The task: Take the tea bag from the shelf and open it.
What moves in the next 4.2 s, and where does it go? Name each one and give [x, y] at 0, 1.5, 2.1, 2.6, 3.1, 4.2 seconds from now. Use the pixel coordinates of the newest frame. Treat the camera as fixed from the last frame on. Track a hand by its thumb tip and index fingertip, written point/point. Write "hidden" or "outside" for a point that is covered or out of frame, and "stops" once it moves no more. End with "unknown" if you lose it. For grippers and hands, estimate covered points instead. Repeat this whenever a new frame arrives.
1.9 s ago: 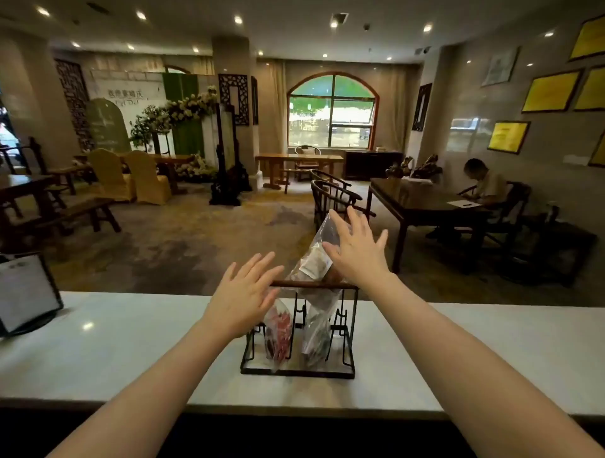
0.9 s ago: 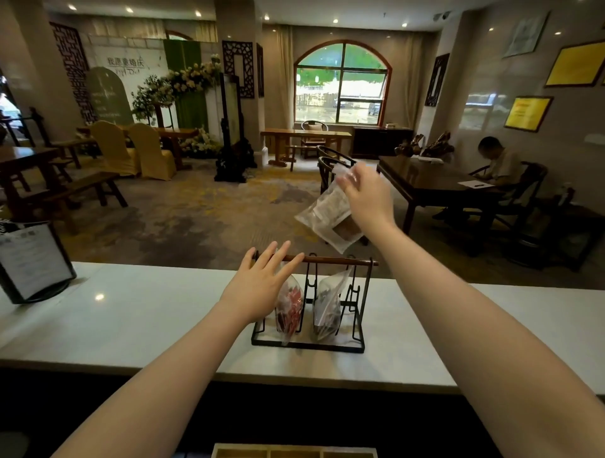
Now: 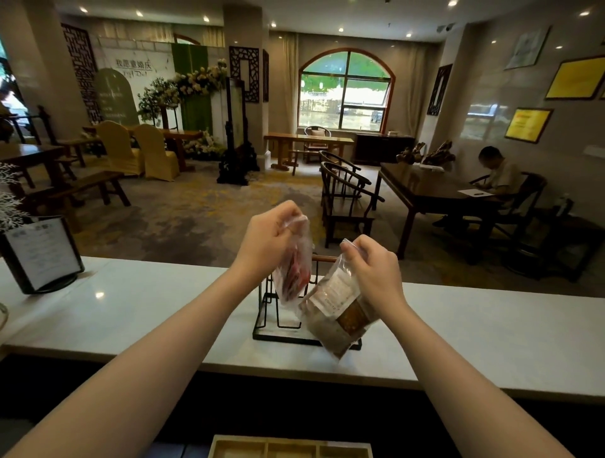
clear plastic bag for green tea packets: hidden [325, 287] [317, 420] outside outside outside
clear plastic bag for red tea packets: [294, 264] [272, 418] outside outside outside outside
clear plastic bag of brown tea packets: [337, 307] [290, 370] outside outside outside outside
left hand: [301, 220]/[301, 227] [270, 333]/[271, 329] [272, 437]/[295, 439] outside outside outside
right hand: [344, 240]/[347, 258] [345, 234]/[339, 241] [320, 332]/[308, 337] outside outside outside

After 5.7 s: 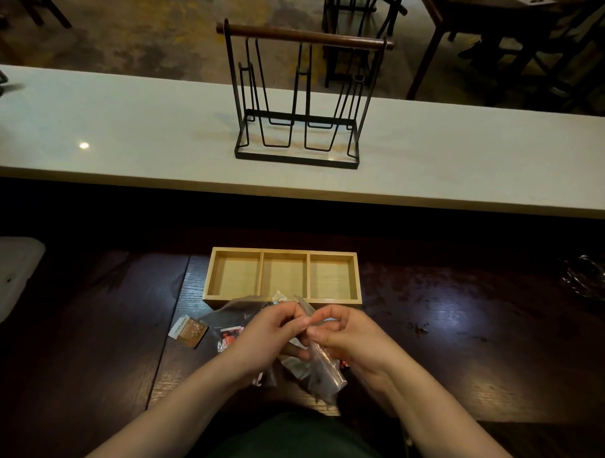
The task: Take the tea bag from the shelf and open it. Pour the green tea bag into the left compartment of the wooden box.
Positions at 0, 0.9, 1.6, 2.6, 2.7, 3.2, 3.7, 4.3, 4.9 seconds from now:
clear plastic bag for green tea packets: [323, 368] [322, 333] [355, 296] [203, 259] [191, 258] [187, 266] [190, 251] [201, 250] [208, 238]
left hand: [308, 318]/[309, 332] [294, 311]/[294, 326] [318, 294]/[321, 308] [160, 255]/[168, 273] [143, 248]/[148, 270] [143, 233]/[142, 255] [168, 214]/[155, 238] [190, 204]/[174, 231] [198, 205]/[175, 227]
right hand: [302, 334]/[304, 325] [344, 304]/[345, 306] [303, 323]/[308, 290] [260, 234]/[259, 233] [251, 241]/[249, 241] [251, 262]/[247, 260] [259, 256]/[253, 256] stops

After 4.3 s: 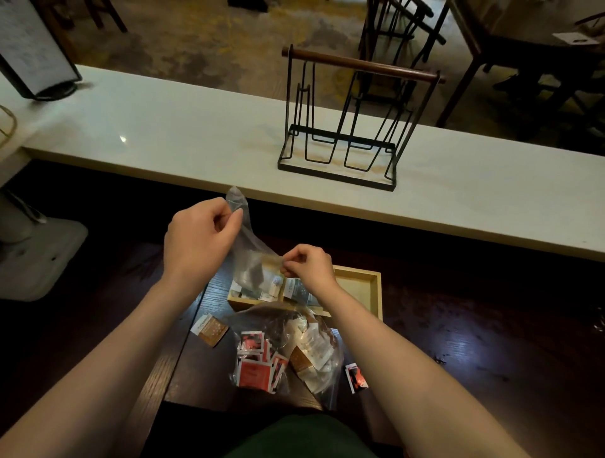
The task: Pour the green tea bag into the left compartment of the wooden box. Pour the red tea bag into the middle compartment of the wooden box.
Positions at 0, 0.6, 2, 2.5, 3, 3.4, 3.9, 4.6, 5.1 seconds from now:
clear plastic bag for green tea packets: [251, 253] [259, 242] [418, 293] [407, 291] [409, 301] stops
clear plastic bag for red tea packets: [258, 354] [258, 354] [258, 354] [258, 354] [258, 354] [258, 354] [262, 357] [273, 340] [279, 351]
bunch of green tea packets: [260, 288] [260, 288] [266, 280] [274, 274] [274, 275] [281, 273] [270, 274] stops
left hand: [240, 208]/[222, 232] [247, 210]/[225, 228] [300, 294]/[316, 278] [270, 260]/[261, 256] [261, 286]/[267, 270] [267, 271]/[270, 262] [253, 338]/[257, 319] [271, 326]/[265, 332] [299, 346]/[287, 347]
right hand: [288, 262]/[283, 261] [288, 262]/[285, 259] [444, 319]/[441, 318] [422, 322]/[421, 309] [394, 331]/[394, 322] [313, 316]/[309, 297] [279, 305]/[275, 300] [283, 304]/[294, 303] [282, 326]/[281, 332]

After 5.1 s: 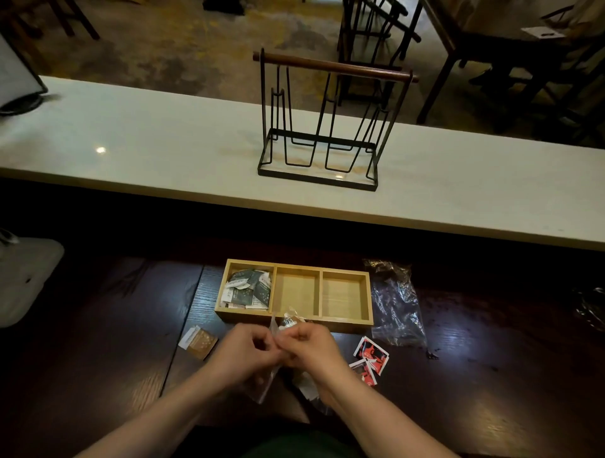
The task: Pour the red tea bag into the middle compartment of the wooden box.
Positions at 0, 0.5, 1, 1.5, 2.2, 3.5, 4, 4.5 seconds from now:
clear plastic bag for red tea packets: [268, 364] [265, 332] [269, 332] [275, 323] [282, 326] [284, 307] [268, 275] [262, 276]
left hand: [289, 355]/[277, 358] [272, 311]/[274, 318] [278, 308]/[268, 322] [279, 298]/[279, 311] [286, 304]/[283, 317] [253, 268]/[256, 276] [224, 267]/[233, 279] [207, 245]/[211, 260]
right hand: [271, 337]/[269, 343] [248, 334]/[252, 303] [272, 311]/[270, 316] [284, 307]/[277, 297] [287, 305]/[280, 294] [268, 276]/[271, 273] [293, 233]/[290, 229] [299, 269]/[298, 267]

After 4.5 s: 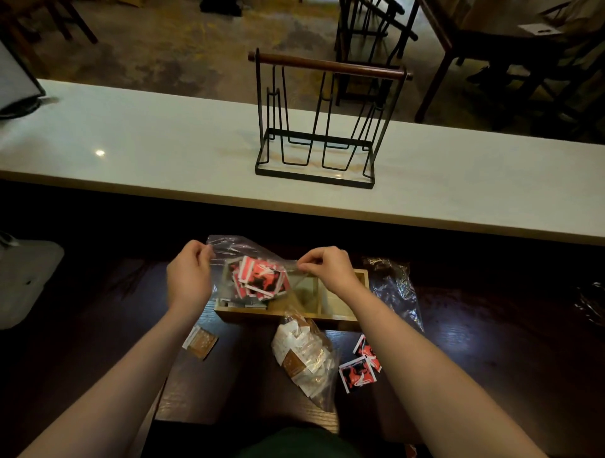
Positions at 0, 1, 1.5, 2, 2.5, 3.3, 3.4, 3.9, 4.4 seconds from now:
clear plastic bag for red tea packets: [260, 275] [280, 261] [280, 261] [282, 259] [283, 253] [402, 291] [409, 299] stops
left hand: [206, 245]/[210, 259] [264, 222]/[260, 233] [264, 223]/[262, 230] [272, 220]/[270, 227] [266, 220]/[266, 226] [276, 292]/[283, 256] [277, 291]/[285, 255] [279, 292]/[285, 264] [288, 263]/[280, 261]
right hand: [297, 267]/[297, 265] [312, 272]/[310, 269] [313, 273]/[312, 270] [309, 272]/[307, 269] [320, 268]/[316, 264] [452, 306]/[450, 305] [455, 314]/[455, 311] [441, 313]/[458, 306] [318, 305]/[332, 289]

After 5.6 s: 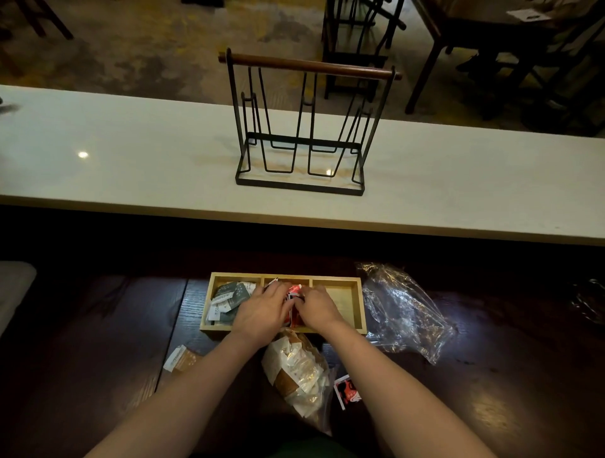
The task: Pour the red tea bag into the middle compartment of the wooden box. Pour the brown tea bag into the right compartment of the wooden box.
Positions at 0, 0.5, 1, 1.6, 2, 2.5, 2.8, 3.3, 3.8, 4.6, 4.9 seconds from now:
clear plastic bag of brown tea packets: [299, 377] [290, 373] [292, 368] [290, 361] [292, 354] [294, 352] [299, 352] [297, 355] [303, 353] [313, 353] [293, 364]
left hand: [294, 298]/[291, 282] [264, 338]/[269, 343] [312, 403]/[300, 356] [287, 345]/[293, 354] [303, 330]/[296, 345] [308, 323]/[298, 335] [308, 326]/[304, 336] [309, 323]/[309, 333] [311, 325]/[308, 337] [295, 324]/[286, 351] [289, 321]/[288, 344]
right hand: [298, 294]/[299, 292] [282, 383]/[300, 325] [287, 355]/[292, 335] [296, 321]/[305, 313] [281, 347]/[294, 301] [301, 328]/[300, 326] [303, 329]/[300, 334] [301, 337]/[300, 328] [310, 331]/[305, 330] [355, 316]/[348, 313] [291, 352]/[284, 316]

